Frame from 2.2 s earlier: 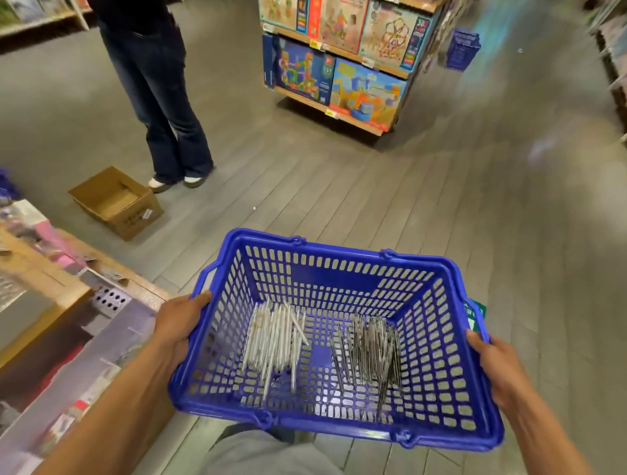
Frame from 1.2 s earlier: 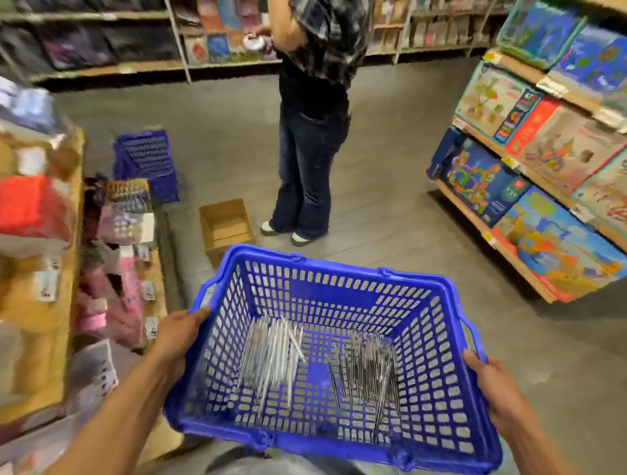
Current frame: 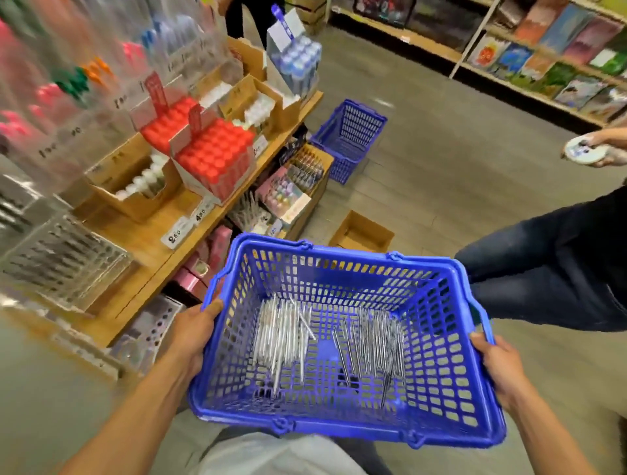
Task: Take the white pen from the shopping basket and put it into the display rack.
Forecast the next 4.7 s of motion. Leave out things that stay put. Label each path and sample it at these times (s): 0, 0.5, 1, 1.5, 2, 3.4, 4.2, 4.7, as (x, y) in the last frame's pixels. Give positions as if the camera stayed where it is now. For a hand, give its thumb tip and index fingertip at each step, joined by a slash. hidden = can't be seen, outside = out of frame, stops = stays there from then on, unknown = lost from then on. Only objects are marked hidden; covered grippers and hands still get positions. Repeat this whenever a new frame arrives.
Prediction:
blue shopping basket: (345, 341) (322, 335) (296, 347) (284, 337) stops
bunch of white pens: (281, 335) (280, 367) (266, 374) (256, 364) (254, 368) stops
left hand: (221, 304)/(225, 314) (226, 402)/(234, 400) (243, 417)/(251, 416) (239, 401)/(247, 401) (222, 388)/(222, 393) (249, 369)/(246, 369) (251, 358)/(251, 365) (251, 364)/(252, 366)
right hand: (469, 339)/(464, 345) (383, 267)/(382, 272) (316, 285)/(317, 287) (300, 285)/(302, 286) (298, 287)/(299, 283) (270, 368)/(273, 366) (266, 366)/(264, 363) (260, 363)/(261, 364)

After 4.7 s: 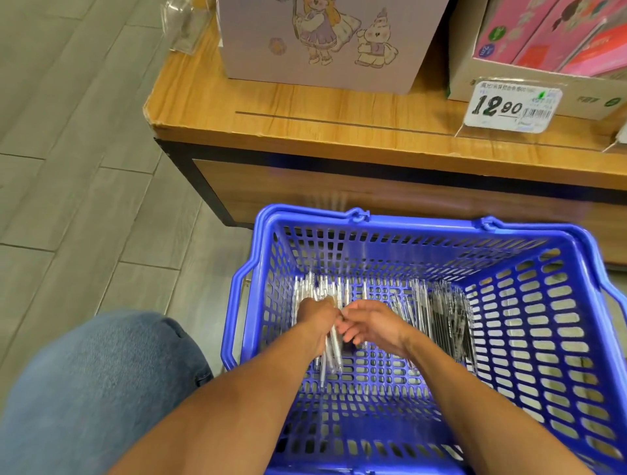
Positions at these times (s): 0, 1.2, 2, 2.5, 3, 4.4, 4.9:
left hand: (329, 299)/(324, 302) (322, 301)/(307, 296) (321, 297)/(320, 303) (321, 303)/(307, 298) (341, 291)/(325, 302) (343, 283)/(307, 294) (322, 303)/(290, 297)
right hand: (339, 318)/(337, 320) (349, 318)/(352, 319) (333, 317)/(337, 324) (333, 328)/(335, 330) (324, 315)/(325, 319) (339, 328)/(337, 323) (342, 311)/(342, 315)

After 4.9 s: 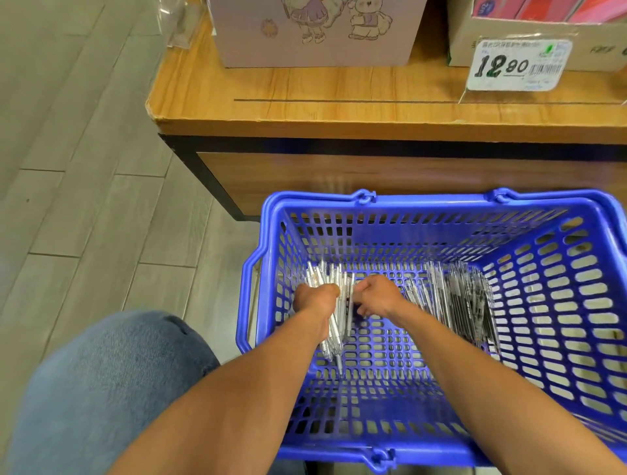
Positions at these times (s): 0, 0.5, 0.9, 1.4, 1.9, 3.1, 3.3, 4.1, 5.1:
left hand: (335, 290)/(304, 287) (338, 296)/(304, 287) (359, 270)/(319, 277) (336, 291)/(302, 284) (347, 279)/(303, 283) (345, 287)/(304, 281) (345, 285)/(302, 282) (344, 281)/(306, 280) (342, 277)/(301, 283)
right hand: (357, 298)/(357, 301) (361, 304)/(373, 310) (341, 303)/(341, 300) (351, 303)/(358, 303) (355, 297)/(355, 298) (362, 301)/(371, 309) (360, 291)/(359, 294) (355, 287)/(357, 292) (333, 301)/(335, 300)

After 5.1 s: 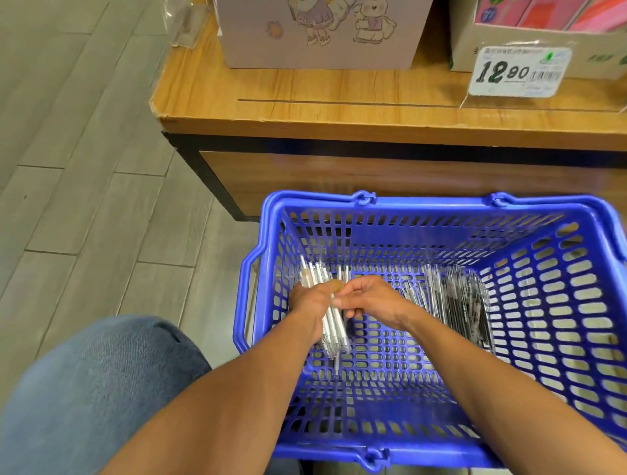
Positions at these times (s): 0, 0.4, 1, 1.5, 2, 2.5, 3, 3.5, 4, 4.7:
bunch of white pens: (326, 309) (329, 308) (326, 315) (223, 383) hidden hidden hidden hidden hidden hidden
white pen: hidden (347, 288) (379, 302) (566, 384) hidden hidden hidden hidden hidden hidden
right hand: (332, 303)/(334, 301) (348, 292)/(357, 282) (373, 278)/(376, 294) (525, 288)/(533, 318) unknown

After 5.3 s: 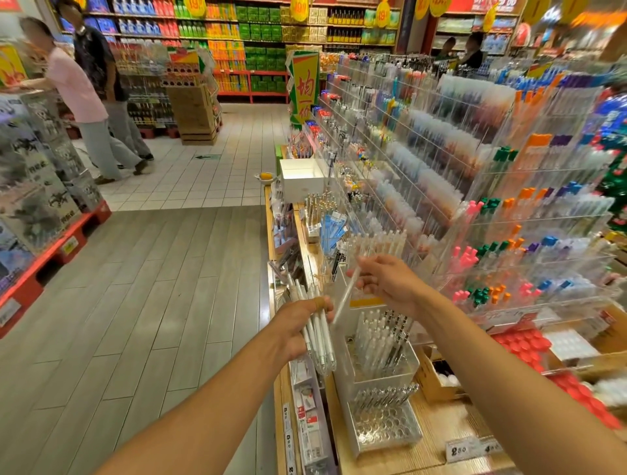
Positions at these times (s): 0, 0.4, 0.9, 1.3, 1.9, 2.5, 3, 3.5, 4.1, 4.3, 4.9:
bunch of white pens: (315, 328) (313, 333) (311, 336) (322, 333) (331, 338) (323, 338) (321, 336) (322, 334) (337, 335) (335, 339) (330, 343)
white pen: (346, 293) (365, 257) (353, 264) hidden hidden hidden hidden hidden hidden hidden hidden
white pen: hidden hidden hidden hidden (353, 331) (372, 259) (368, 259) (360, 269) hidden hidden hidden
white pen: hidden hidden hidden hidden hidden hidden hidden hidden (349, 332) (374, 303) (366, 259)
left hand: (332, 305)/(333, 308) (328, 312)/(328, 309) (324, 311)/(328, 310) (341, 308)/(345, 311) (349, 315)/(354, 319) (340, 320)/(343, 322) (338, 317)/(342, 321) (337, 315)/(342, 319) (356, 316)/(361, 319) (349, 312)/(355, 315) (340, 317)/(345, 318)
right hand: (358, 261)/(353, 270) (365, 239)/(378, 243) (348, 260)/(359, 258) (344, 291)/(347, 296) (356, 290)/(354, 298) (384, 238)/(376, 236) (379, 236)/(371, 234) (361, 258)/(362, 259) (342, 293)/(345, 302) (376, 267)/(373, 277) (372, 244)/(369, 247)

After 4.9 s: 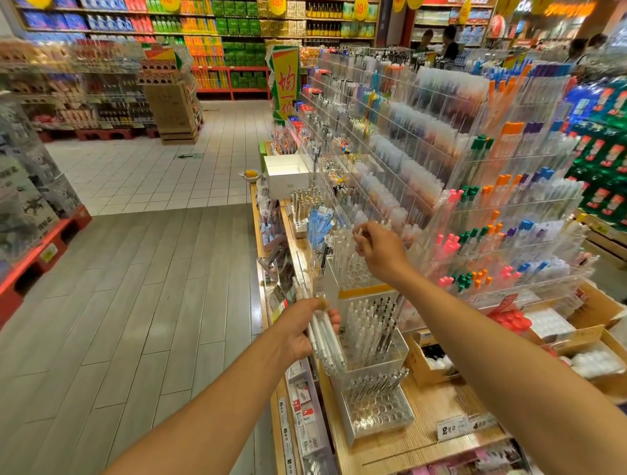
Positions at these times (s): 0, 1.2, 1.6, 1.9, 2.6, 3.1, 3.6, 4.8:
bunch of white pens: (321, 334) (331, 326) (327, 336) (322, 334) (326, 327) (331, 325) (327, 330) (331, 319)
white pen: hidden (348, 317) (377, 237) (355, 252) hidden hidden hidden hidden
white pen: hidden hidden hidden hidden hidden (353, 299) (376, 243) hidden
left hand: (330, 308)/(334, 309) (348, 300)/(355, 303) (337, 316)/(345, 320) (330, 315)/(342, 317) (340, 309)/(344, 309) (346, 298)/(357, 301) (334, 307)/(343, 307) (346, 301)/(354, 303)
right hand: (358, 235)/(356, 239) (353, 281)/(352, 291) (383, 218)/(381, 222) (359, 235)/(359, 239) (347, 277)/(356, 289) (358, 266)/(359, 270) (376, 222)/(383, 228) (344, 282)/(350, 292)

